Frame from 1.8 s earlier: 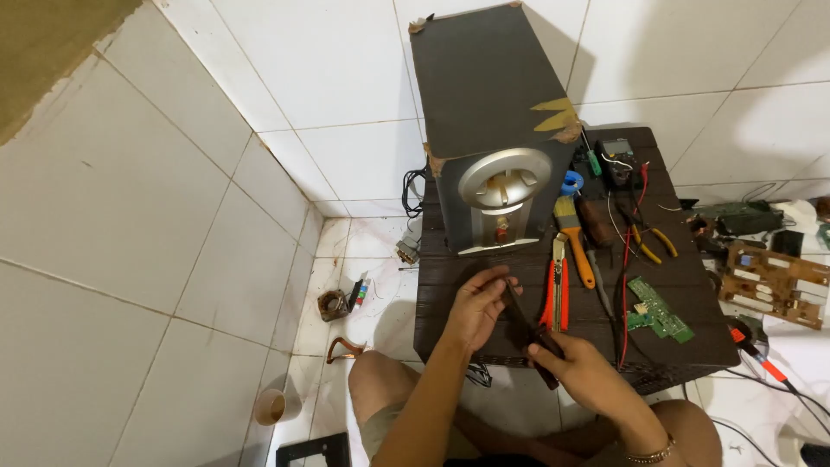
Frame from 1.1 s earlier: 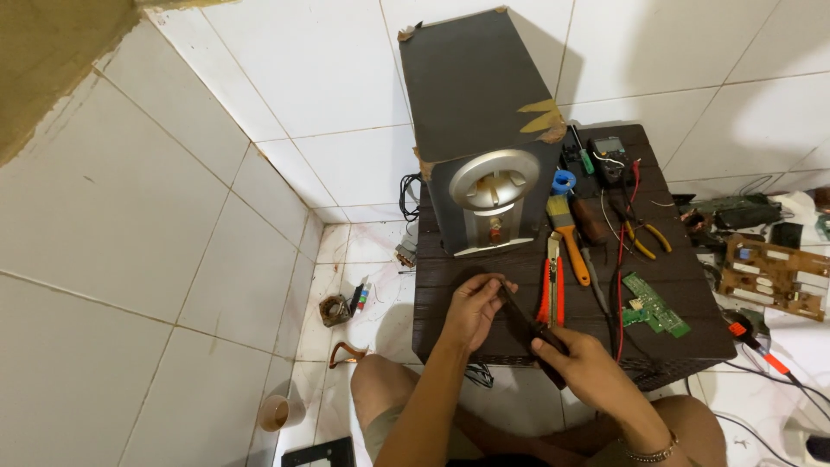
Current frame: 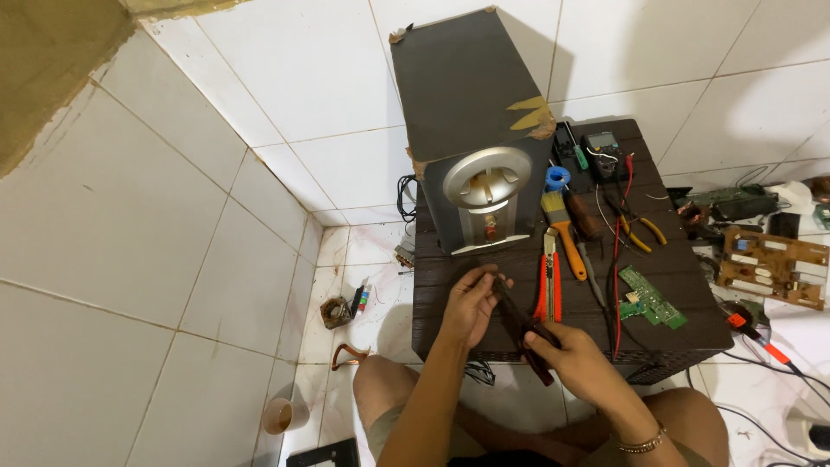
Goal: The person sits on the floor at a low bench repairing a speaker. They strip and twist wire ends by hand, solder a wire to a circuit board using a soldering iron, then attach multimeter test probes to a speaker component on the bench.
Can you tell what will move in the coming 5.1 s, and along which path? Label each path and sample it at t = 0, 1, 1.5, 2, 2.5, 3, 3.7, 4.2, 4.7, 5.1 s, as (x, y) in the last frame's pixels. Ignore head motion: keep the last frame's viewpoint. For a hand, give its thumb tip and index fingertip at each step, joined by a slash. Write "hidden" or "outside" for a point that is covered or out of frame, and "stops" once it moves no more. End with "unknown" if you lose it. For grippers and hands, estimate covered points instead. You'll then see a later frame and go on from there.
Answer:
dark long-nose pliers: (520, 324) (520, 322) (520, 322) (518, 311) (506, 297) (530, 298) (511, 288) (507, 283) stops
left hand: (488, 277)/(494, 270) (486, 275)/(491, 272) (487, 275)/(491, 273) (485, 269)/(492, 257) (481, 253)/(487, 255) (468, 250)/(528, 253) (462, 257)/(487, 260) (464, 257)/(486, 260) (475, 262)/(488, 262) (473, 260)/(486, 259)
right hand: (531, 338)/(528, 353) (527, 333)/(524, 350) (525, 331)/(524, 347) (525, 312)/(520, 327) (499, 296)/(507, 306) (520, 301)/(527, 310) (508, 288)/(510, 298) (507, 282)/(507, 291) (519, 273)/(508, 286) (507, 283)/(504, 294)

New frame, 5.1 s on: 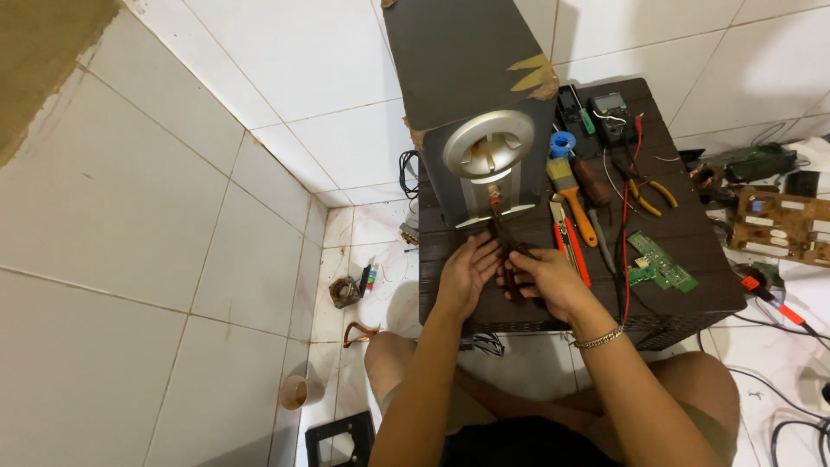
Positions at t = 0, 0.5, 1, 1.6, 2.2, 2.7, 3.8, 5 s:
left hand: (472, 232)/(485, 232) (475, 237)/(486, 236) (472, 234)/(488, 230) (471, 235)/(485, 233) (494, 232)/(504, 229) (499, 236)/(513, 231) (506, 237)/(506, 229) (494, 222)/(514, 224)
right hand: (507, 254)/(505, 265) (520, 248)/(512, 259) (507, 255)/(508, 265) (521, 247)/(510, 257) (506, 257)/(516, 261) (517, 260)/(513, 267) (508, 255)/(508, 260) (534, 249)/(501, 255)

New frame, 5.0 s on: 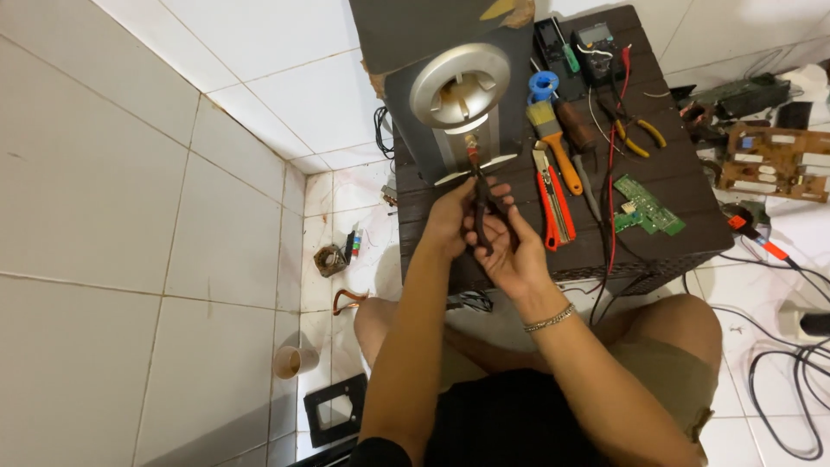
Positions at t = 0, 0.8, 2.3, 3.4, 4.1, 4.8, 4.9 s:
left hand: (470, 176)/(492, 176) (477, 179)/(498, 182) (487, 184)/(483, 186) (481, 181)/(481, 182) (471, 196)/(472, 190) stops
right hand: (513, 202)/(479, 211) (513, 203)/(479, 214) (520, 199)/(488, 215) (474, 223)/(499, 215) (499, 215)/(490, 220) (495, 206)/(489, 208) (500, 205)/(493, 208)

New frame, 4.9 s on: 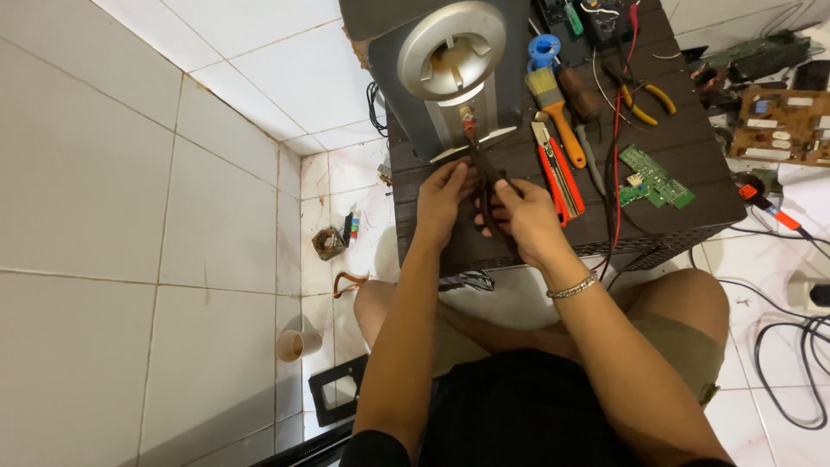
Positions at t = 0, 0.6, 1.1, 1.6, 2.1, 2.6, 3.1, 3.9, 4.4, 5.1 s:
left hand: (464, 166)/(469, 160) (458, 164)/(465, 158) (447, 158)/(465, 156) (450, 157)/(465, 154) (446, 157)/(462, 153) (453, 158)/(468, 157) stops

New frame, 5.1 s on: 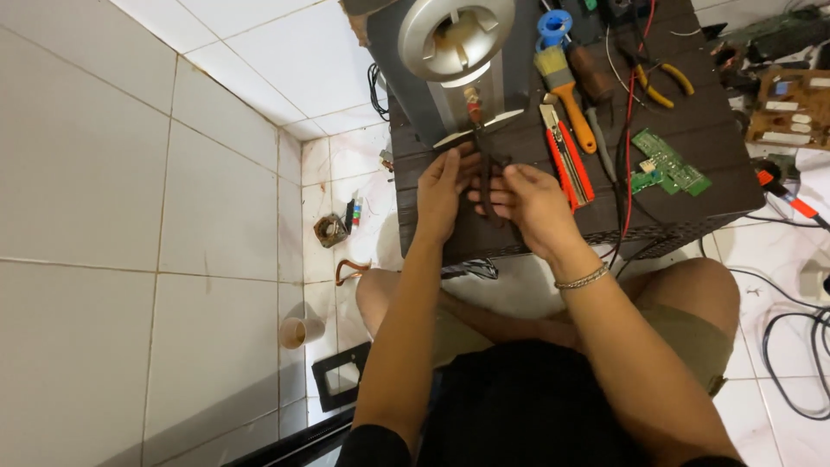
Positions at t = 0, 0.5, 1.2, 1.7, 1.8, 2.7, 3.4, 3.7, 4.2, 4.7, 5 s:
right hand: (507, 163)/(494, 166) (511, 163)/(489, 166) (490, 167)/(490, 168) (506, 164)/(492, 166) (514, 165)/(490, 169) (497, 165)/(495, 163) (505, 166)/(487, 169) (512, 164)/(485, 171) (511, 166)/(490, 170) (516, 166)/(492, 170) (497, 168)/(496, 169)

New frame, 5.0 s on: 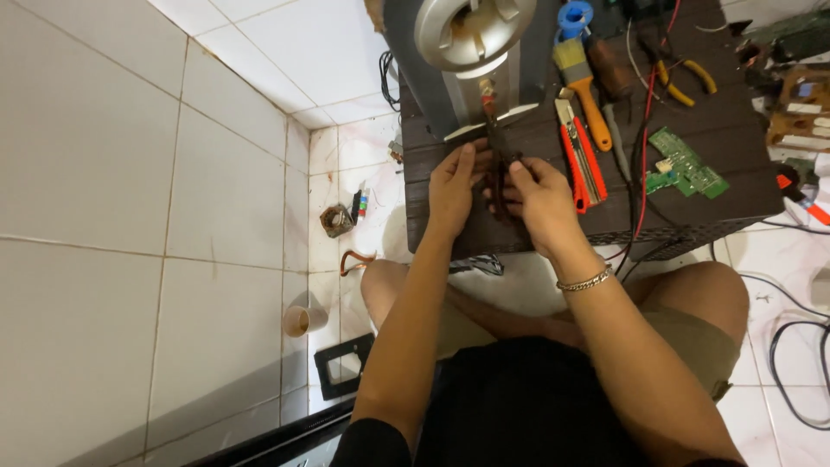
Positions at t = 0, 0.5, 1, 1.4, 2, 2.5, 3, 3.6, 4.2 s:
left hand: (473, 142)/(489, 140) (457, 139)/(483, 138) (468, 138)/(486, 137) (477, 138)/(487, 134) (515, 133)/(498, 141) (506, 136)/(498, 137) (504, 137)/(505, 137) (491, 144)/(495, 143) (482, 148)/(488, 144)
right hand: (512, 161)/(511, 163) (514, 160)/(507, 160) (525, 151)/(507, 155) (535, 154)/(518, 158) (527, 155)/(500, 172) (512, 175)/(509, 178) (511, 174)/(504, 180) (498, 171)/(493, 173) (507, 164)/(497, 166)

